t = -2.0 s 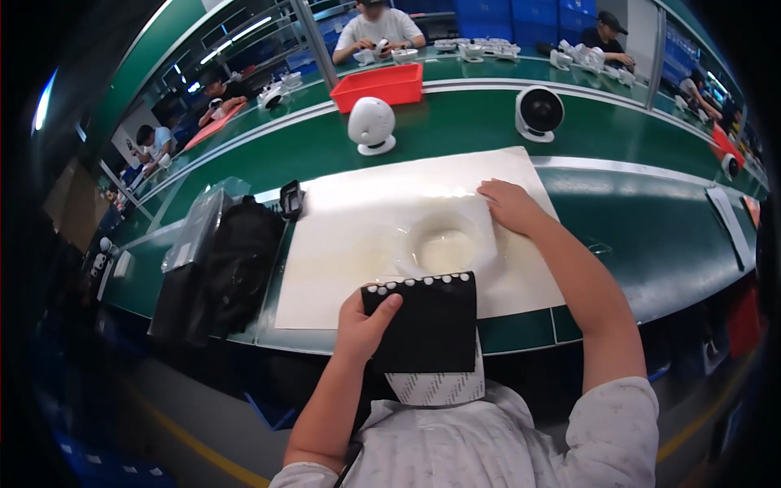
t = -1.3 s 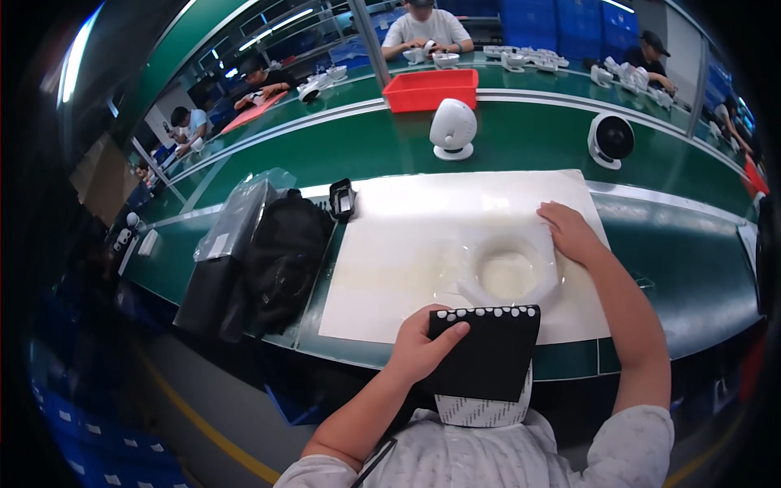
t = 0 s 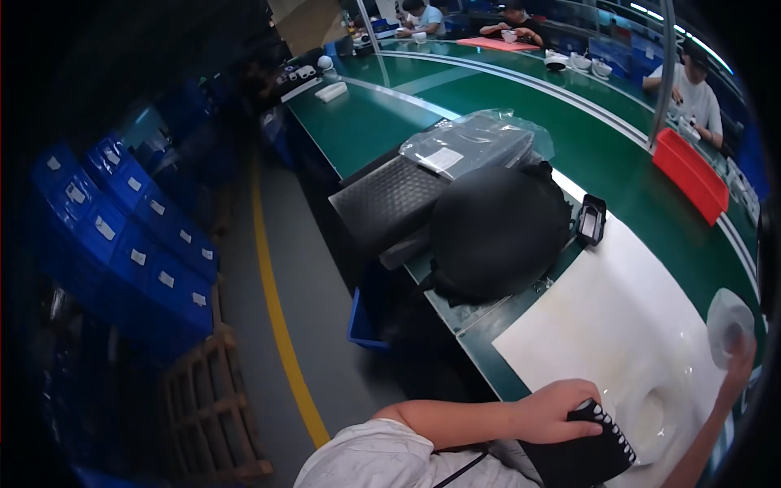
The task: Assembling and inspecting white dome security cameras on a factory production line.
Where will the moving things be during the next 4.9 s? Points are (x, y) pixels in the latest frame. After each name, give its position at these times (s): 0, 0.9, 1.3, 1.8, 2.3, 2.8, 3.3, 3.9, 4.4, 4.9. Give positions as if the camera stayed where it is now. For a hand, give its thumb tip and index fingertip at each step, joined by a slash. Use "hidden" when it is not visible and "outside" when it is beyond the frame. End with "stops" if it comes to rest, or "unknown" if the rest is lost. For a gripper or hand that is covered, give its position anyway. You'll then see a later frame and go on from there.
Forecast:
white dome security camera: (730, 327) (670, 419) (666, 427) (664, 422) (664, 422) (664, 422) (664, 423) (659, 428) (662, 427) (667, 422)
black adhesive pad sheet: (578, 450) (588, 476) (584, 476) (583, 470) (585, 471) (587, 474) (609, 481) stops
small round black pad: hidden hidden hidden hidden hidden (607, 472) (700, 424) stops
small round black pad: hidden hidden hidden hidden hidden outside hidden hidden (742, 374) (648, 455)
left hand: (593, 430)/(596, 409) (596, 455)/(598, 437) (585, 452)/(585, 444) (572, 457)/(579, 446) (573, 457)/(571, 450) (574, 466)/(575, 457) (601, 470)/(613, 458) (590, 472)/(609, 460) (591, 473)/(605, 461) (599, 472)/(611, 458)
right hand: (742, 347)/(745, 333) (695, 433)/(694, 413) (685, 454)/(684, 437) (598, 484)/(615, 477) (611, 480)/(626, 478) (603, 480)/(630, 474) unknown

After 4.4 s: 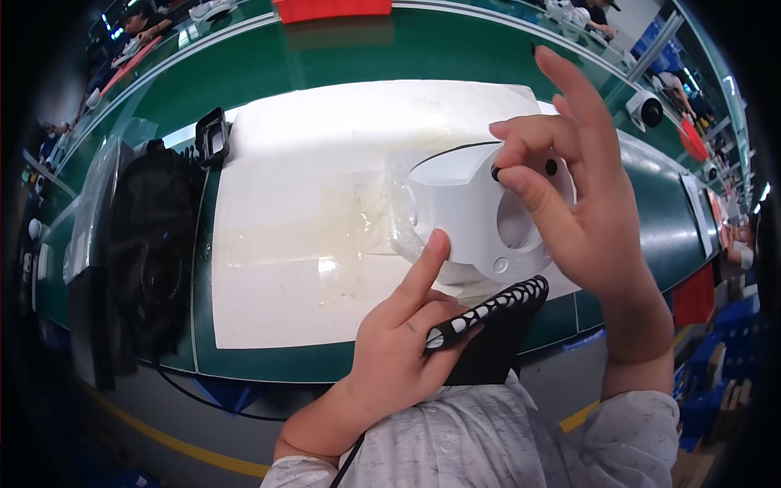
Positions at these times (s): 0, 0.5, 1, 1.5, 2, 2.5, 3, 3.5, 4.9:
white dome security camera: (486, 213) (488, 200) (491, 204) (490, 203) (494, 201) (516, 40) (525, 55) stops
black adhesive pad sheet: (494, 329) (491, 328) (482, 331) (486, 331) (490, 327) (485, 345) (466, 338) (328, 228) (320, 246)
small round black pad: (535, 50) (504, 260) (498, 259) (498, 259) (498, 259) hidden hidden hidden hidden
left hand: (463, 333)/(457, 316) (469, 326)/(459, 308) (472, 322)/(456, 309) (465, 321)/(452, 308) (469, 320)/(451, 312) (458, 357)/(456, 335) (446, 349)/(435, 330) (297, 170)/(290, 160) unknown
right hand: (513, 179)/(531, 62) (520, 260)/(529, 256) (516, 303)/(515, 284) (556, 255)/(557, 245) (569, 202)/(558, 174) (498, 66)/(501, 63) (495, 140)/(491, 121) (503, 163)/(497, 145) (515, 174)/(505, 150)

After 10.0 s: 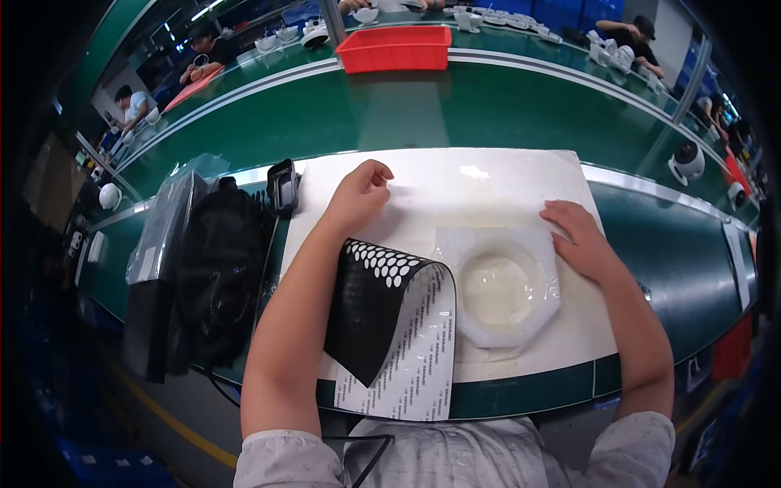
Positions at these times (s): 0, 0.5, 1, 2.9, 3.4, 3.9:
left hand: (383, 194)/(390, 182) (386, 187)/(386, 164) (387, 184)/(389, 167) (372, 165)/(383, 160) stops

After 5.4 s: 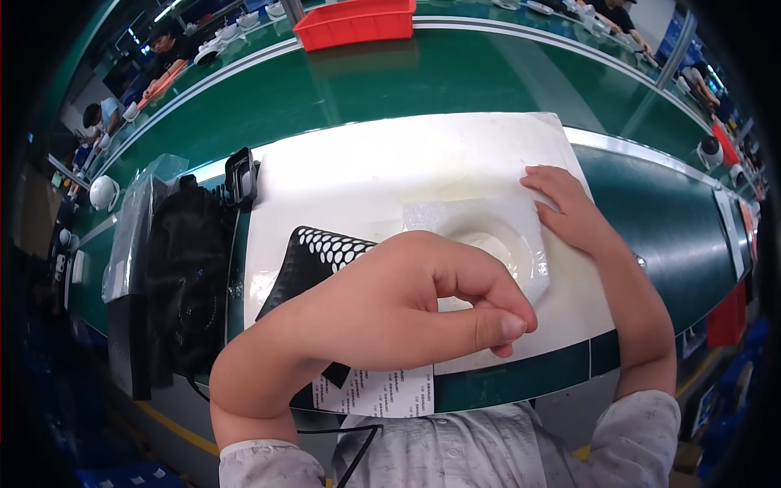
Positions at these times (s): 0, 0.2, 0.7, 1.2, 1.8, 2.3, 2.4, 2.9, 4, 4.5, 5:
left hand: (509, 333)/(521, 329) (512, 322)/(524, 321) (485, 334)/(551, 290) (474, 353)/(551, 297) (488, 368)/(552, 303) (483, 366)/(547, 300) (483, 353)/(540, 298) (483, 371)/(558, 286) (346, 147)/(359, 141) (346, 151)/(357, 153) (348, 159)/(359, 159)
right hand: (544, 210)/(527, 183) (543, 208)/(529, 183) (536, 305)/(552, 255) (537, 315)/(549, 282) (553, 307)/(562, 285) (553, 308)/(559, 277) (555, 308)/(560, 276) (555, 299)/(560, 277) (558, 199)/(552, 182) (551, 187)/(544, 173) (540, 190)/(533, 178)

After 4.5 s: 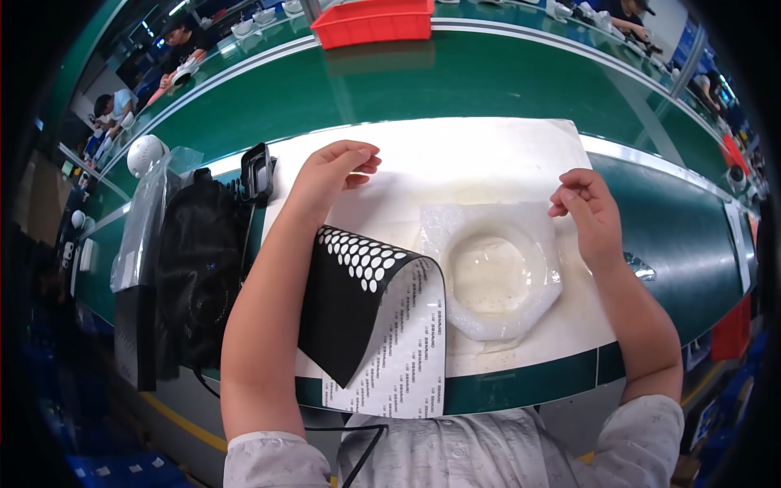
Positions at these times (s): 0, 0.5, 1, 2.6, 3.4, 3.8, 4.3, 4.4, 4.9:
right hand: (567, 193)/(561, 180) (556, 196)/(549, 184) stops

